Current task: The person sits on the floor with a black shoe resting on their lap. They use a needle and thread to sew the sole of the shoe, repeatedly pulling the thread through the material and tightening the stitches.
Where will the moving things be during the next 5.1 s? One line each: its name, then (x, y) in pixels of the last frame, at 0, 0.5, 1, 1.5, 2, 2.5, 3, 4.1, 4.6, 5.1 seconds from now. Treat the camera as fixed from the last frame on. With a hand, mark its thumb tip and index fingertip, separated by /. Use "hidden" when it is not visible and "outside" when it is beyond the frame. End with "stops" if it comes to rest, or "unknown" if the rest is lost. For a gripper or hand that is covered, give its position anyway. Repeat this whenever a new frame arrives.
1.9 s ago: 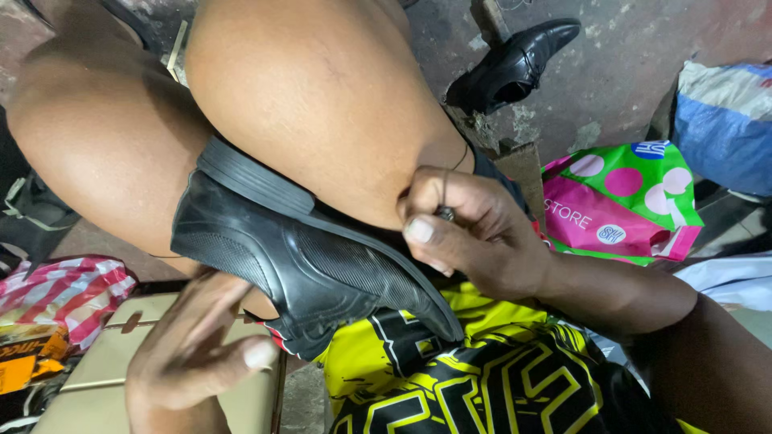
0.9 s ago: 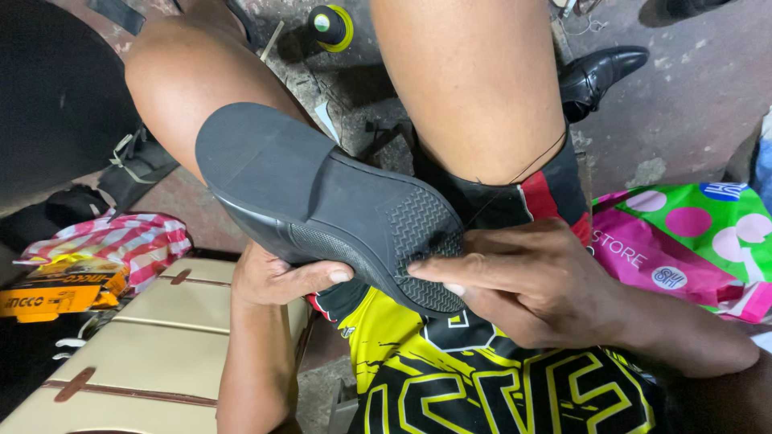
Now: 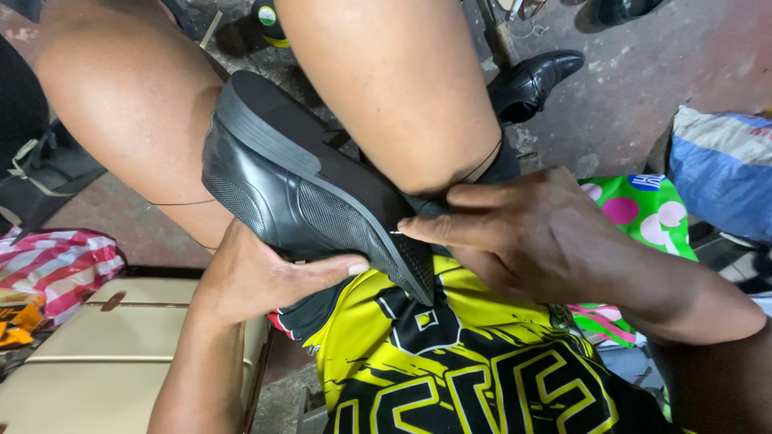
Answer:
black leather dress shoe: (311, 193) (299, 172) (301, 176) (310, 176) (310, 174) (308, 171) (328, 175) (322, 199) (308, 194) (312, 201)
stitching awl needle: (401, 233) (395, 219) (398, 212) (401, 205) (404, 197) hidden hidden (421, 219) (405, 211) (415, 213)
black sewing thread: (485, 162) (485, 162) (485, 162) (485, 162) (485, 162) (485, 162) hidden (193, 196) (176, 170) (180, 167)
left hand: (357, 268)/(338, 203) (376, 242)/(335, 198) (373, 235)/(337, 208) (366, 238)/(357, 213) (382, 231)/(361, 209) (377, 228)/(353, 205) (259, 225)/(263, 234) (307, 223)/(324, 214) (334, 224)/(337, 194) (327, 242)/(332, 209)
right hand: (459, 252)/(406, 223) (463, 253)/(402, 211) (438, 232)/(403, 210) (471, 229)/(410, 198) (449, 234)/(425, 209) (434, 220)/(418, 200) (460, 208)/(437, 196) (442, 226)/(425, 219) (433, 226)/(416, 208) (418, 219)/(449, 197)

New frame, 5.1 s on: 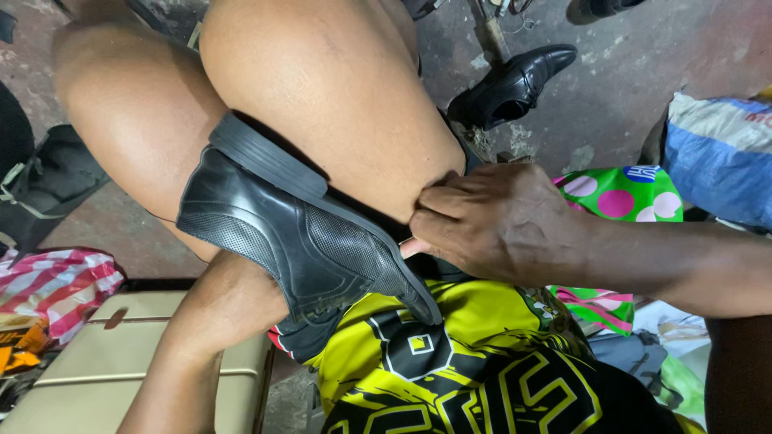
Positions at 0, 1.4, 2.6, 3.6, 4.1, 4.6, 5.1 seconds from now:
black leather dress shoe: (302, 231) (269, 203) stops
stitching awl needle: (405, 241) (433, 286) (394, 247) (444, 204) (379, 217) (479, 163) (688, 98)
black sewing thread: (163, 219) (341, 275) (378, 261) (374, 281) (366, 293) (419, 226) (555, 177)
left hand: (320, 271)/(323, 236) (305, 284)/(300, 242) (417, 305)/(375, 177) (413, 297)/(316, 187) (399, 304)/(285, 238) (395, 304)/(314, 238) (403, 291)/(347, 218)
right hand: (409, 248)/(439, 224) (424, 302)/(411, 284) (408, 240)/(409, 235) (407, 225)/(383, 188) (386, 204)/(315, 172) (480, 159)/(475, 151) (674, 114)/(669, 111)

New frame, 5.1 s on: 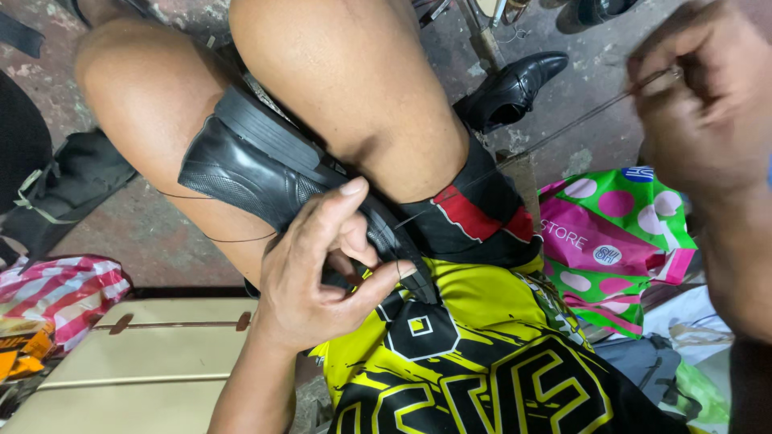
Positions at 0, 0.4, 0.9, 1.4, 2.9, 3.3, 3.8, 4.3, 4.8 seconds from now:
black leather dress shoe: (277, 181) (277, 181) (277, 181) (277, 181) (302, 210) (298, 213) (299, 222) (310, 198) (289, 216)
stitching awl needle: (666, 75) (638, 75) (527, 155) (422, 231) (475, 219) (425, 208) (424, 175) (434, 142) (500, 136)
black sewing thread: (543, 142) (529, 135) (397, 264) (400, 232) (441, 215) (409, 210) (453, 141) (459, 148) (465, 155)
left hand: (404, 264)/(350, 184) (403, 263)/(358, 176) (403, 262)/(349, 172) (365, 254)/(349, 215) (291, 244)/(284, 251) (285, 265)/(262, 280) (319, 268)/(324, 249) (281, 262)/(311, 213) (306, 267)/(306, 243)
right hand: (654, 91)/(649, 88) (591, 71)/(605, 76) (596, 110)/(593, 91) (428, 244)/(405, 201) (447, 264)/(425, 162) (418, 235)/(424, 214) (401, 189)/(420, 208) (408, 155)/(429, 181) (510, 152)/(480, 145)

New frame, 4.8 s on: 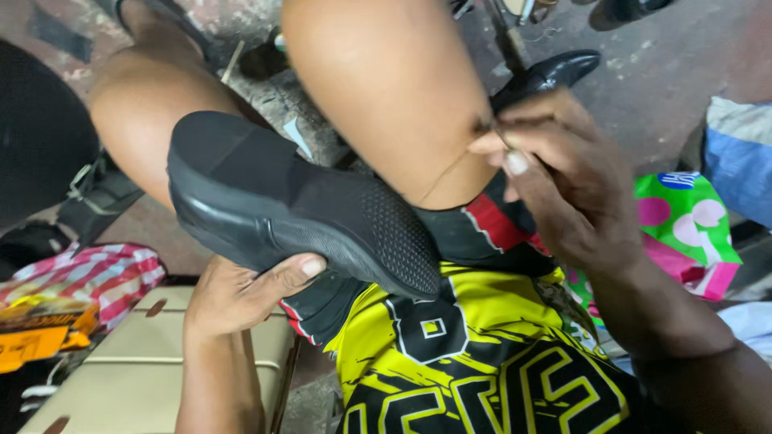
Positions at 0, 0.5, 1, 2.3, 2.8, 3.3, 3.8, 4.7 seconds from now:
black leather dress shoe: (299, 215) (287, 240) (291, 217) (288, 183) (296, 189) (322, 181) (321, 195) (308, 201)
stitching awl needle: (504, 140) (375, 295) (380, 265) hidden (433, 199) (468, 171) (427, 203) (395, 216)
black sewing thread: (444, 178) (444, 178) (444, 178) (444, 178) (239, 245) hidden hidden (460, 141)
left hand: (315, 264)/(316, 240) (313, 297)/(309, 264) (322, 281)/(322, 255) (366, 250)/(324, 190) (136, 210)/(154, 221) (308, 240)/(308, 229) (292, 223)/(307, 232) (335, 246)/(331, 195)
right hand: (515, 156)/(484, 148) (424, 294)/(389, 280) (433, 281)/(389, 257) (403, 238)/(386, 221) (405, 209)/(400, 206) (431, 194)/(426, 190) (436, 205)/(412, 202) (427, 227)/(416, 210)

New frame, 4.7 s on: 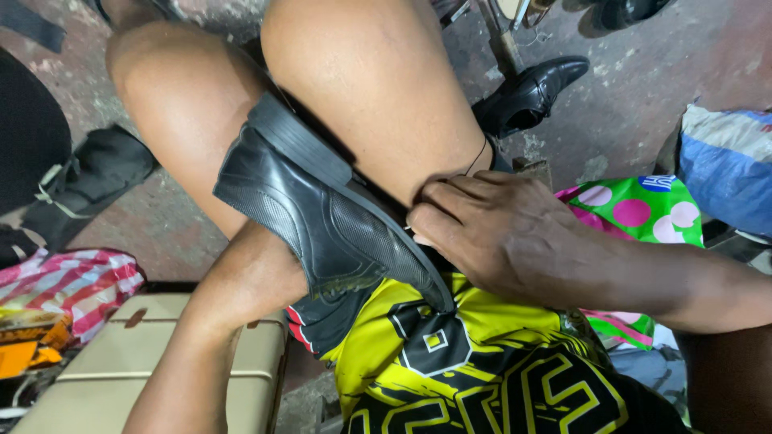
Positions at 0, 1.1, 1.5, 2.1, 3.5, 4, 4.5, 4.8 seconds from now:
black leather dress shoe: (326, 211) (331, 186) (328, 174) (328, 174) (343, 208) (344, 211) (338, 204) (327, 207)
stitching awl needle: (410, 228) (477, 207) (490, 241) (547, 112) (447, 241) (446, 238) (456, 244) (429, 235)
black sewing thread: (478, 157) (450, 210) (428, 241) (436, 186) (239, 243) (486, 179) (473, 184) (487, 178)
left hand: (345, 256)/(342, 205) (445, 225)/(438, 216) (368, 235)/(372, 178) (440, 283)/(407, 149) (176, 238)/(151, 288) (313, 248)/(327, 233) (333, 246)/(329, 236) (301, 246)/(298, 258)
right hand: (442, 240)/(432, 223) (470, 242)/(508, 212) (462, 264)/(456, 248) (577, 79)/(576, 87) (406, 281)/(400, 216) (414, 278)/(402, 219) (456, 291)/(427, 207) (434, 277)/(403, 206)

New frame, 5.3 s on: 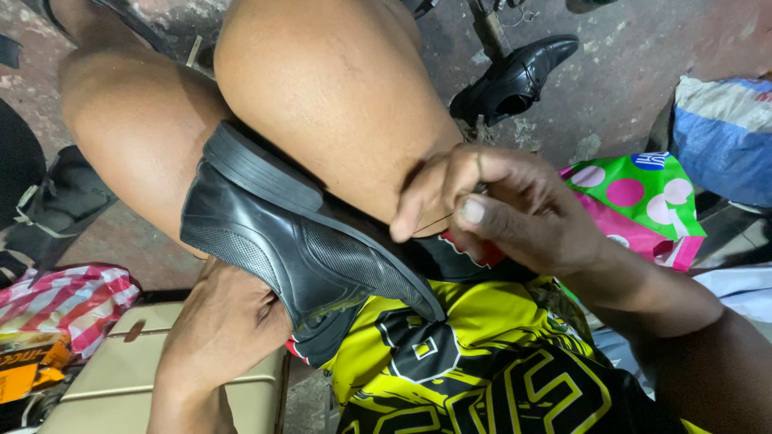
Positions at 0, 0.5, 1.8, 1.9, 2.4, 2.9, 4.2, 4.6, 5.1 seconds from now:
black leather dress shoe: (302, 241) (298, 237) (290, 260) (290, 262) (288, 250) (259, 241) (348, 280) (337, 290) (304, 261)
stitching awl needle: (480, 184) (432, 196) (375, 299) (375, 298) (379, 266) (374, 258) (469, 214) (448, 240) (392, 255)
black sewing thread: (432, 224) (476, 152) (492, 171) (492, 171) (492, 171) (492, 171) hidden hidden hidden
left hand: (299, 290)/(306, 261) (305, 299)/(313, 264) (311, 298)/(304, 272) (313, 301)/(305, 271) (325, 282)/(319, 251) (362, 297)/(326, 228) (312, 270)/(290, 268) (212, 300)/(235, 309) (316, 281)/(315, 255)
right hand: (464, 201)/(459, 225) (400, 205)/(440, 230) (417, 299)/(385, 293) (419, 296)/(383, 286) (434, 272)/(395, 258) (425, 260)/(382, 252) (432, 238)/(426, 231) (417, 261)/(410, 257) (406, 258)/(390, 247)

